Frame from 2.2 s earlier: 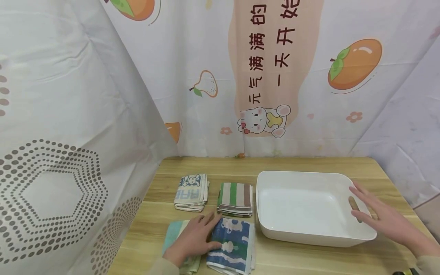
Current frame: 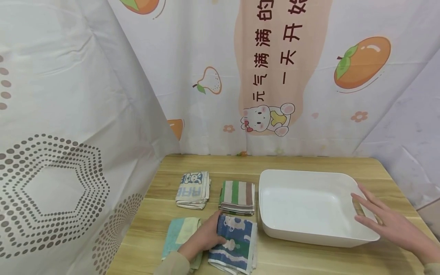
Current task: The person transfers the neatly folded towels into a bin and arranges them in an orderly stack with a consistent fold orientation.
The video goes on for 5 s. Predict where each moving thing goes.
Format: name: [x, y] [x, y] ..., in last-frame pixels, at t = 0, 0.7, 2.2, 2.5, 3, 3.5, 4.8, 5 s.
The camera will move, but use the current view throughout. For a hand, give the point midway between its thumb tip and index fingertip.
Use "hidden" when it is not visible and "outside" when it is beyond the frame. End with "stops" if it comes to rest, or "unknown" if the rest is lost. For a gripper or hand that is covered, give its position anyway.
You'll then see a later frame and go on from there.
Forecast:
blue patterned folded towel: [234, 244] [234, 243] [230, 231] [228, 220] [226, 204] [231, 194] [258, 185] [262, 185]
left hand: [223, 227] [223, 229] [220, 215] [215, 206] [211, 189] [216, 180] [243, 172] [246, 172]
right hand: [357, 208] [357, 207] [350, 208] [350, 207] [350, 207] [342, 202] [304, 189] [300, 187]

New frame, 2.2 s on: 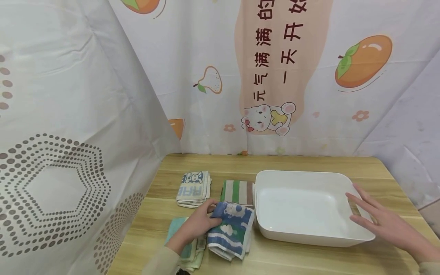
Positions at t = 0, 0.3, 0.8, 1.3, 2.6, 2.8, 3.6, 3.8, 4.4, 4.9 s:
blue patterned folded towel: [231, 230] [229, 220] [227, 203] [232, 194] [259, 185] [262, 184] [271, 187] [272, 188] [275, 190] [274, 192]
left hand: [221, 214] [216, 205] [212, 189] [217, 180] [243, 171] [247, 171] [259, 175] [260, 175] [264, 177] [265, 180]
right hand: [351, 207] [351, 207] [351, 206] [343, 202] [305, 189] [300, 187] [290, 182] stops

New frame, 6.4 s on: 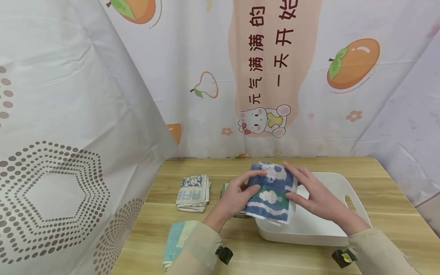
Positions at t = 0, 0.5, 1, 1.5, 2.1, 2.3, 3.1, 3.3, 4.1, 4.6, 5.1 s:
blue patterned folded towel: [270, 192] [271, 191] [271, 189] [272, 189] [273, 186] [275, 187] [281, 187] [284, 187] [294, 194] stops
left hand: [263, 181] [262, 179] [261, 177] [261, 178] [262, 177] [265, 178] [274, 179] [277, 179] [285, 188] [286, 190] [285, 192]
right hand: [286, 181] [287, 183] [288, 185] [288, 184] [289, 180] [289, 179] [292, 175] [295, 174] [301, 179] [302, 183] [303, 186]

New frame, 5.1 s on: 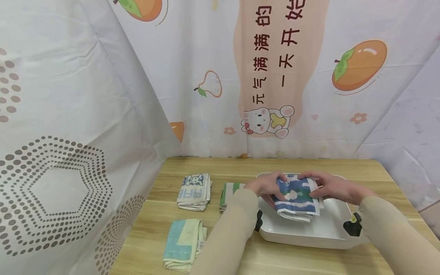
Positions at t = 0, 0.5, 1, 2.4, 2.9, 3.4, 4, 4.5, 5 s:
blue patterned folded towel: [296, 196] [297, 201] [297, 206] [297, 211] stops
left hand: [287, 193] [285, 197] [285, 199] [285, 204] [283, 204] [283, 203] [281, 194] [271, 188] [257, 187]
right hand: [304, 188] [302, 192] [303, 196] [307, 203] [308, 205] [309, 204] [315, 200] [319, 196] [324, 192]

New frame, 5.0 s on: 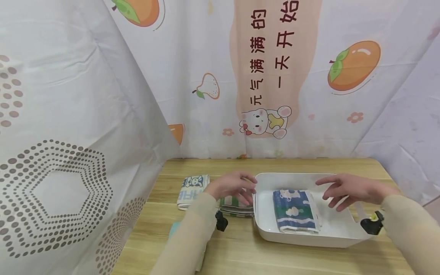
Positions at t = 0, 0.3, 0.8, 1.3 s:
left hand: [255, 187] [239, 188] [215, 194] [193, 201]
right hand: [322, 191] [329, 188] [338, 184] [350, 185]

